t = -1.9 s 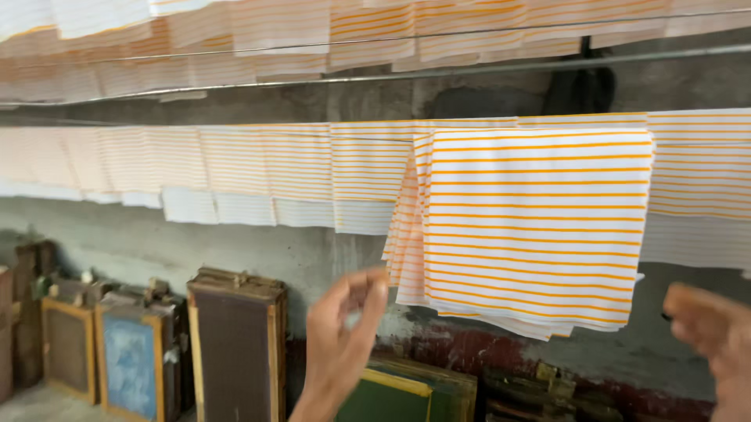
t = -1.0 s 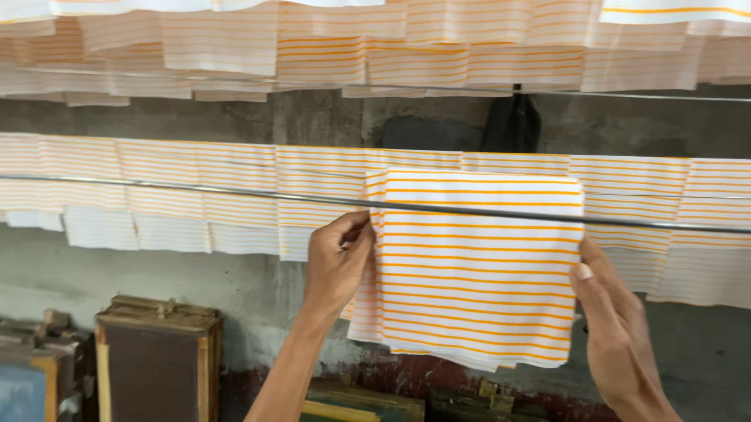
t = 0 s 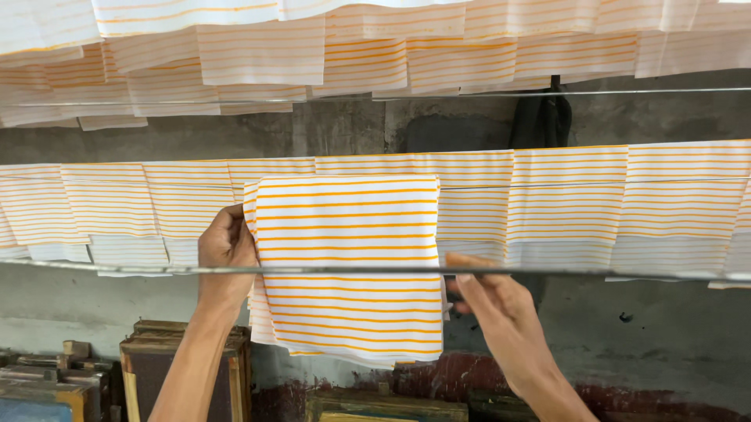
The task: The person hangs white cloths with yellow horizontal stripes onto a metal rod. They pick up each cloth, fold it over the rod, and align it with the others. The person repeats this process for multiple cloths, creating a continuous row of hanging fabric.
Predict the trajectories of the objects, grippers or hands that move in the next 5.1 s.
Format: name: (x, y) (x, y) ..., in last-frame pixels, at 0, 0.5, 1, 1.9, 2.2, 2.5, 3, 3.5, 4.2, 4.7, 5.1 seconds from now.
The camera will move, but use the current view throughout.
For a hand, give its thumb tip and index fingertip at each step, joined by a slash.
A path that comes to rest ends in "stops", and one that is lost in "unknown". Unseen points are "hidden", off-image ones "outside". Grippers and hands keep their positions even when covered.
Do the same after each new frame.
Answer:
yellow-striped white cloth: hidden hidden (354, 259) (339, 260) (341, 183) (475, 108) (705, 253) (669, 262) outside outside outside
left hand: (262, 216)/(264, 211) (442, 348)/(429, 332) (424, 340)/(422, 331) (267, 318)/(313, 282) (258, 168)/(276, 165) (402, 44)/(400, 56) (525, 171)/(525, 175) (521, 263)/(499, 287) (413, 329)/(409, 299) (404, 328)/(401, 315) (436, 338)/(426, 324)
right hand: (465, 285)/(446, 263) (444, 332)/(428, 329) (441, 329)/(429, 331) (415, 252)/(396, 270) (444, 116)/(424, 156) (555, 51)/(513, 69) outside/(701, 193) (687, 260)/(686, 272) outside (659, 309)/(631, 302) (436, 321)/(425, 324)

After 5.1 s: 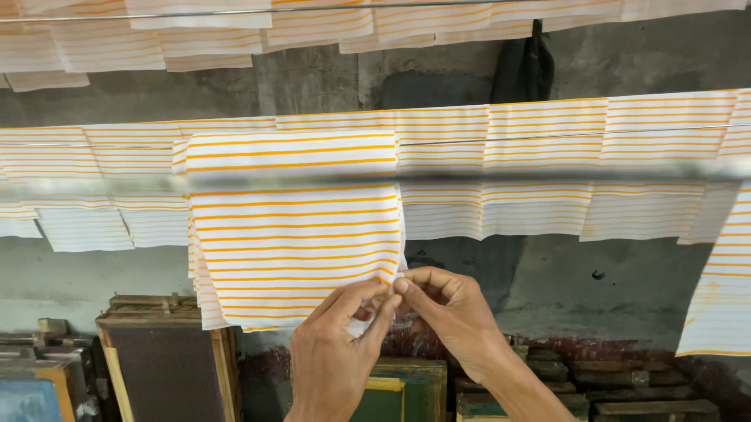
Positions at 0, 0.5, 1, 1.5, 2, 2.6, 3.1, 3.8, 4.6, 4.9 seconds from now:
yellow-striped white cloth: (298, 229) (298, 227) (292, 236) (292, 238) (266, 133) (479, 114) (563, 246) (547, 235) (561, 243) (561, 243)
left hand: (397, 307)/(386, 293) (380, 312)/(382, 299) (361, 315)/(359, 318) (309, 325)/(353, 305) (167, 116)/(196, 113) (406, 5)/(389, 22) (466, 241)/(470, 252) (396, 280)/(389, 263) (206, 198)/(218, 195) (194, 192)/(209, 187)
right hand: (399, 290)/(389, 292) (397, 298)/(388, 298) (421, 281)/(417, 272) (354, 245)/(354, 294) (401, 63)/(372, 104) (601, 9)/(568, 13) (670, 237)/(632, 248) (643, 215)/(686, 182) (396, 232)/(407, 183) (356, 221)/(366, 188)

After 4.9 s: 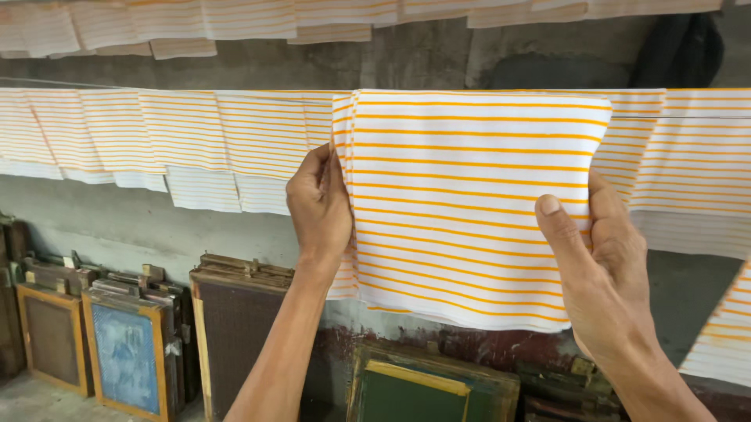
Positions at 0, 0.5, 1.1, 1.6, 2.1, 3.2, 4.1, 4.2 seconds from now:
stack of yellow-striped white cloths: (464, 209) (225, 175) (146, 180) (138, 181) stops
yellow-striped white cloth: hidden hidden hidden (114, 172) (97, 174) outside (313, 119) (326, 134)
left hand: (336, 159)/(346, 156) (178, 149)/(181, 142) (166, 225)/(159, 214) (209, 237)/(224, 231) (204, 234)/(224, 235) (76, 183)/(108, 176) (229, 1)/(227, 5) (227, 20)/(231, 18)
right hand: (547, 205)/(544, 169) (295, 180)/(298, 154) (263, 230)/(267, 218) (249, 223)/(258, 212) (223, 267)/(256, 230) (161, 88)/(168, 128) (409, 1)/(395, 7) (439, 6)/(421, 14)

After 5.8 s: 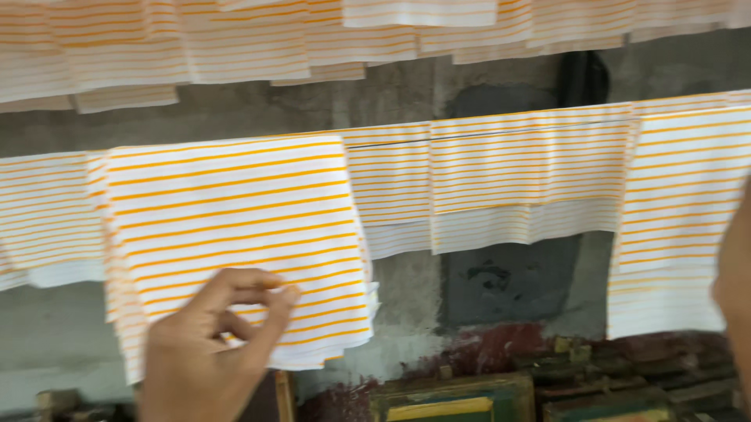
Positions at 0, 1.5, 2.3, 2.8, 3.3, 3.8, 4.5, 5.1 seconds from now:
stack of yellow-striped white cloths: (235, 252) (235, 252) (235, 252) (235, 252) (235, 252) (235, 252) (184, 254) outside
yellow-striped white cloth: (237, 249) (224, 253) (403, 112) (499, 250) (482, 235) (538, 233) (399, 265) hidden
left hand: (291, 301)/(277, 295) (117, 326)/(202, 268) (315, 18)/(314, 50) (418, 154)/(413, 185) (414, 261)/(403, 247) (29, 203)/(34, 208) (99, 211)/(125, 216) outside

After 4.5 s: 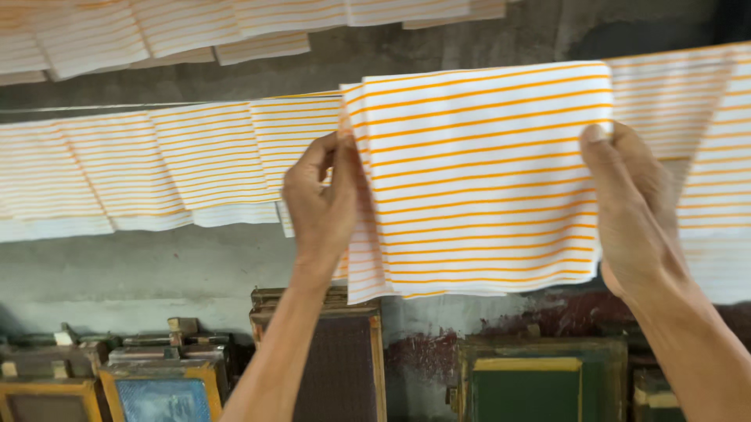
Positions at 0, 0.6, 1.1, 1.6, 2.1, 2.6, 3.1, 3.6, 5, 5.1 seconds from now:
stack of yellow-striped white cloths: (475, 182) (188, 198) (75, 217) stops
yellow-striped white cloth: hidden hidden hidden outside outside (6, 212) outside outside (35, 244) (10, 245)
left hand: (346, 145)/(358, 152) (102, 152)/(120, 153) outside (179, 269)/(169, 268) (173, 270)/(179, 279) (156, 265)/(167, 272) (127, 317)/(188, 295) outside (236, 226)/(233, 247) (240, 229)/(246, 239)
right hand: (594, 138)/(576, 147) (263, 159)/(264, 171) (216, 236)/(212, 233) (216, 241)/(216, 242) (211, 250)/(218, 240) (208, 244)/(214, 237) (85, 210)/(126, 247) (63, 20)/(67, 51) (399, 194)/(401, 233) (388, 191)/(419, 241)

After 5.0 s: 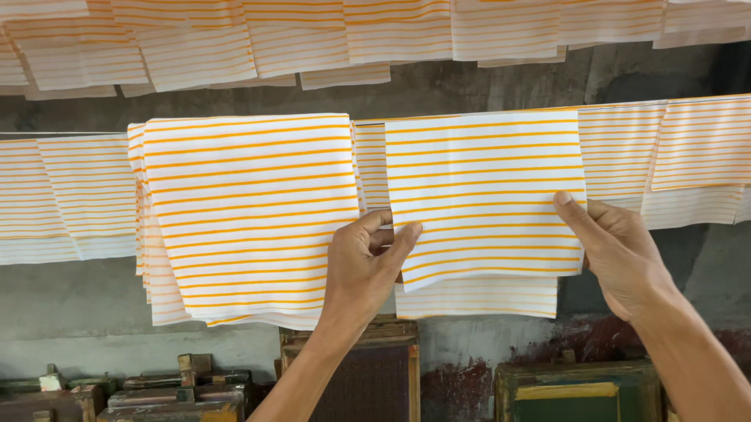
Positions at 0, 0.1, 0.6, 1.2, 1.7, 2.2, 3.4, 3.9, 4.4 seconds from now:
yellow-striped white cloth: (483, 211) (480, 210) (555, 206) (604, 251) stops
yellow-striped white cloth: (252, 218) (252, 218) (252, 218) (252, 218) (257, 213) (257, 216) (236, 54) (402, 92) (521, 223)
left hand: (420, 230)/(406, 252) (419, 234)/(411, 246) (362, 229)/(358, 223) (337, 245)/(335, 239) (362, 279)/(347, 278) (351, 279)/(355, 279) outside/(120, 11) outside/(324, 8) (438, 218)/(444, 253)
right hand: (562, 202)/(562, 239) (559, 198)/(599, 243) (604, 177)/(613, 191) (631, 176)/(621, 181) (364, 263)/(354, 272) (365, 271)/(355, 269) outside/(274, 23) outside/(444, 4) (617, 172)/(576, 199)

